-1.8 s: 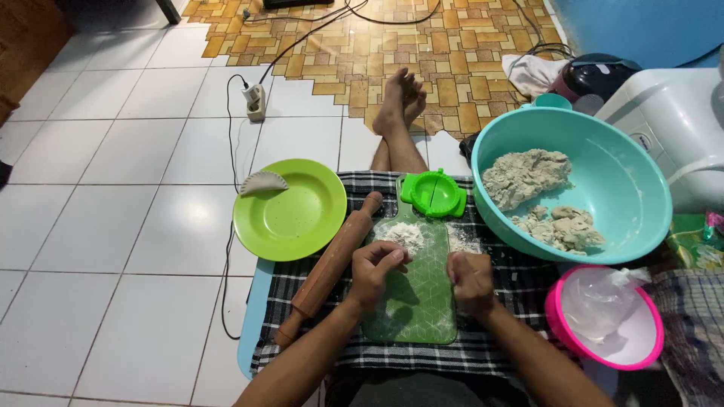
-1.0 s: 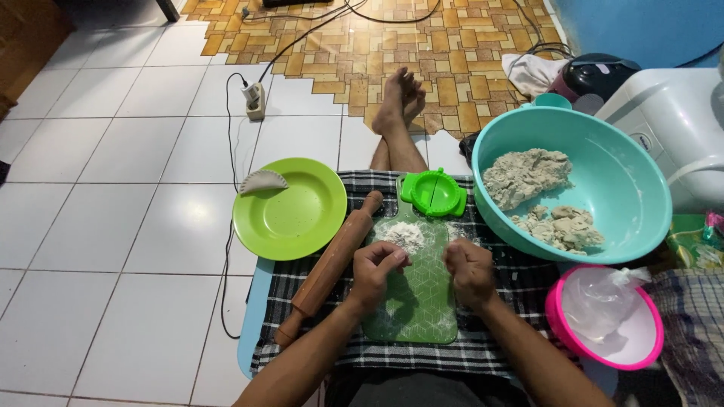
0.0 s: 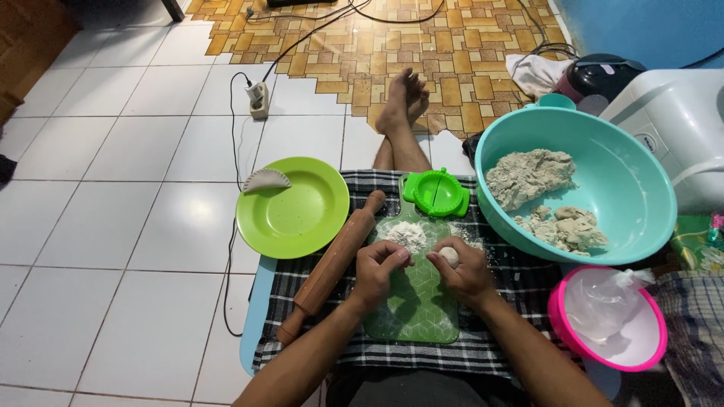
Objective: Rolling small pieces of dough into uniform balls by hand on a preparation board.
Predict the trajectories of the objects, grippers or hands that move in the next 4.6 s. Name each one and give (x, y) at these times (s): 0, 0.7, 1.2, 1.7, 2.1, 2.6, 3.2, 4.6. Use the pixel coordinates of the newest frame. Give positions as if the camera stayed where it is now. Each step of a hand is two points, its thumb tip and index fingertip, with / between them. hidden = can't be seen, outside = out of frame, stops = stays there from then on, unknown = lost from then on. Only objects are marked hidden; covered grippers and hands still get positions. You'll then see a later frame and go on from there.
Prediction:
small piece of dough: (448, 257) hidden hidden (413, 264) (419, 260) stops
left hand: (406, 251)/(407, 258) (406, 250)/(408, 259) (418, 268)/(426, 275) (422, 263)/(426, 258) (422, 259)/(424, 246) (420, 262)/(420, 249) stops
right hand: (428, 254)/(432, 254) (444, 249)/(444, 269) (414, 266)/(412, 255) (409, 268)/(416, 255) (419, 267)/(421, 250) (420, 265)/(421, 253) (422, 266)/(422, 239) (422, 264)/(418, 254)

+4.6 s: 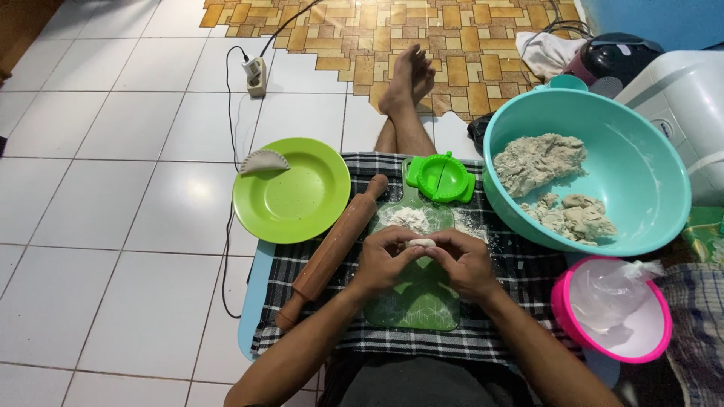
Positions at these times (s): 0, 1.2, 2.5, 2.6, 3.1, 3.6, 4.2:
small piece of dough: (422, 243) (422, 245) (422, 243) (423, 243) (420, 243) (402, 260) (379, 250)
left hand: (423, 249)/(422, 237) (422, 246)/(422, 238) (420, 251)/(415, 242) (416, 241)/(416, 242) (423, 250)/(415, 235) (406, 232)/(423, 228) (374, 219)/(397, 242)
right hand: (424, 251)/(421, 241) (428, 253)/(425, 251) (428, 246)/(429, 236) (431, 246)/(432, 241) (428, 248)/(428, 234) (405, 264)/(405, 254) (434, 234)/(436, 232)

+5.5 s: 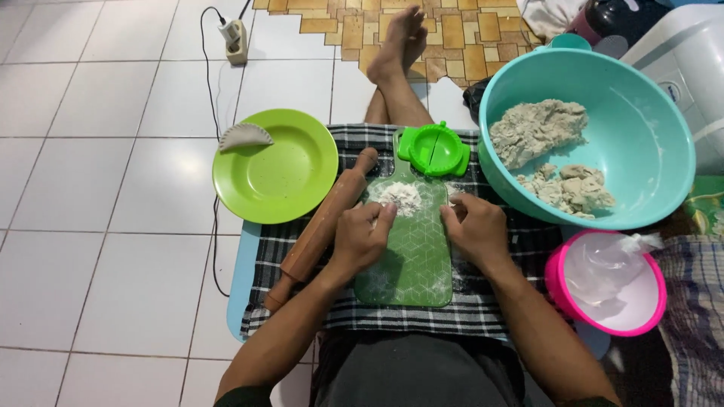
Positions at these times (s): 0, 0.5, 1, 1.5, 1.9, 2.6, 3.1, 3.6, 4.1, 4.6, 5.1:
small piece of dough: (373, 224) (370, 225) (371, 227) (391, 226) hidden hidden hidden hidden hidden hidden hidden
left hand: (395, 206)/(384, 230) (387, 208)/(381, 231) (387, 214)/(383, 230) (409, 223)/(407, 210) (400, 219)/(411, 216) (414, 217)/(394, 226) (406, 201)/(395, 215) (403, 213)/(406, 190) (445, 221)/(440, 225) (414, 212)/(407, 215) (405, 206)/(403, 212)
right hand: (442, 210)/(452, 202) (443, 213)/(451, 210) (443, 214)/(450, 209) (438, 209)/(443, 202) (429, 214)/(429, 210) (434, 196)/(435, 191) (440, 189)/(442, 195) (440, 199)/(448, 203) (413, 227)/(419, 197) (446, 211)/(460, 237) (443, 205)/(441, 207)

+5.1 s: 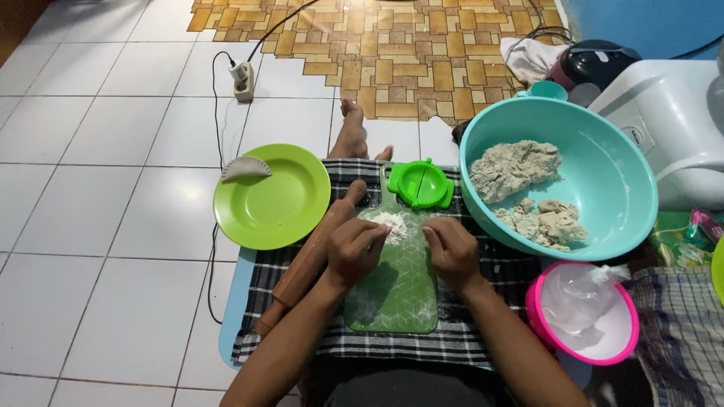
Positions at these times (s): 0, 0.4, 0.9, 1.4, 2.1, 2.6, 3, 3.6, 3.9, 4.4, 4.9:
left hand: (387, 225)/(385, 231) (377, 230)/(374, 240) (399, 250)/(403, 251) (398, 242)/(404, 228) (390, 235)/(395, 231) (392, 235)/(391, 234) (391, 230)/(395, 229) (404, 250)/(397, 237) (403, 244)/(402, 240) (407, 246)/(405, 230) (398, 244)/(396, 242)
right hand: (424, 225)/(422, 227) (434, 226)/(440, 253) (391, 248)/(389, 233) (391, 248)/(403, 226) (392, 252)/(399, 227) (390, 252)/(398, 233) (393, 250)/(398, 228) (390, 252)/(397, 234) (387, 253)/(394, 235) (408, 241)/(403, 237) (402, 252)/(400, 248)

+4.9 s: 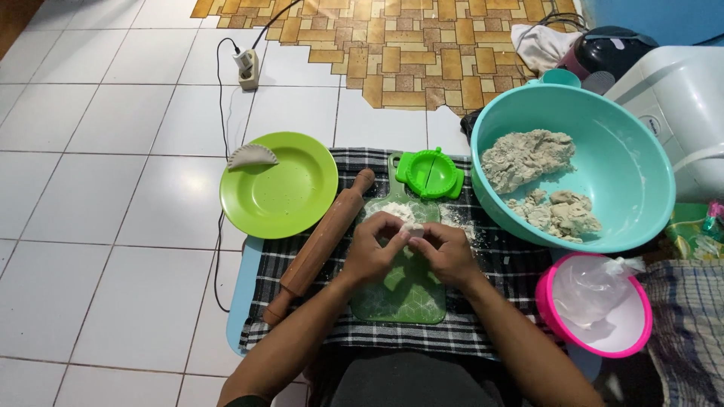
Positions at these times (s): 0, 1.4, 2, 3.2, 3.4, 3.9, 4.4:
small piece of dough: (412, 230) (414, 229) (414, 234) (397, 250) (393, 247) (382, 240) (372, 232)
left hand: (408, 232)/(405, 231) (404, 232)/(404, 232) (410, 237)/(410, 230) (398, 221)/(413, 225) (404, 224)/(402, 240) (392, 215)/(394, 222) (358, 202)/(378, 217)
right hand: (411, 241)/(409, 237) (420, 232)/(418, 234) (428, 222)/(418, 217) (394, 251)/(398, 244) (386, 260)/(394, 236) (412, 235)/(415, 234) (417, 234)/(416, 225)

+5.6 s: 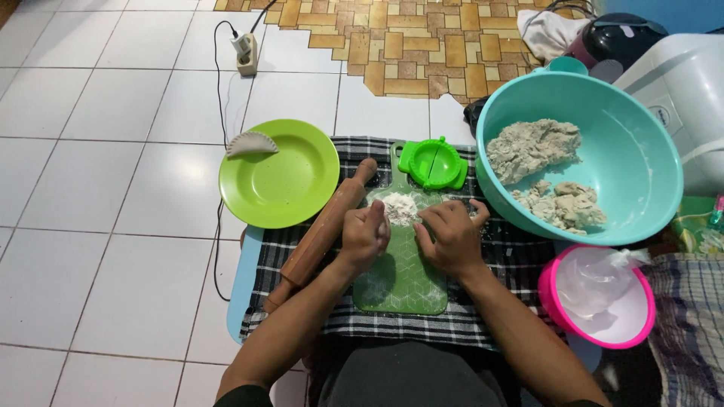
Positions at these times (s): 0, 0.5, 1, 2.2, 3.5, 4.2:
small piece of dough: (382, 230) hidden hidden hidden (408, 227) (405, 225)
left hand: (376, 200)/(384, 237) (394, 238)/(420, 192) (410, 230)/(414, 232) (402, 225)/(408, 224) (412, 234)/(415, 214) (411, 227)/(415, 213)
right hand: (417, 221)/(419, 215) (403, 231)/(403, 211) (457, 217)/(451, 244) (437, 219)/(438, 242) (409, 236)/(413, 215) (408, 233)/(409, 219)

